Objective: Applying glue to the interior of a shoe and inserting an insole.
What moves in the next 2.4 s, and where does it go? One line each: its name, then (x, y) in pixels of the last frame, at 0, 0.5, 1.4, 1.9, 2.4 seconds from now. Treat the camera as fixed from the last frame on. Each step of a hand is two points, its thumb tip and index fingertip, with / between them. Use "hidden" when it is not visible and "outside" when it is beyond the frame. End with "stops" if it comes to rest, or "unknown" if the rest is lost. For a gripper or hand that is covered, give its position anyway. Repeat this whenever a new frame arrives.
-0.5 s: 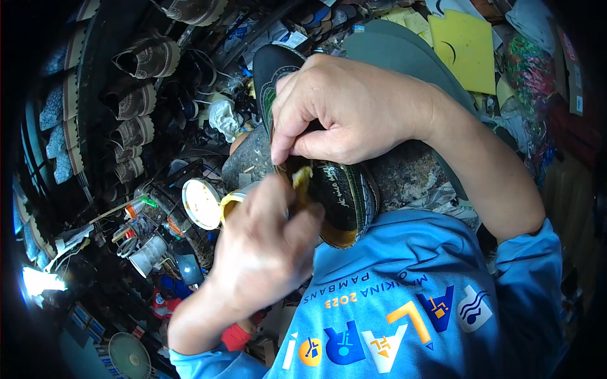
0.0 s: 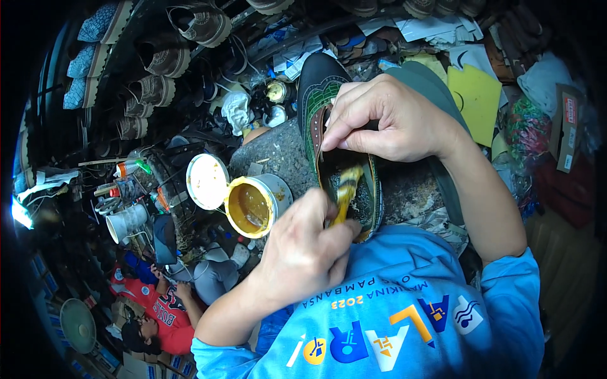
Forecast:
yellow glue brush: (343, 199) (228, 273) (165, 256) (179, 257) (168, 251)
green and blue brogue shoe: (334, 152) (342, 142) hidden hidden hidden
left hand: (333, 241)/(355, 221) (173, 311)/(177, 293) (146, 281)/(156, 281) (165, 279)/(173, 274) (163, 288)/(162, 277)
right hand: (346, 142)/(328, 144) (359, 150)/(348, 115) unknown

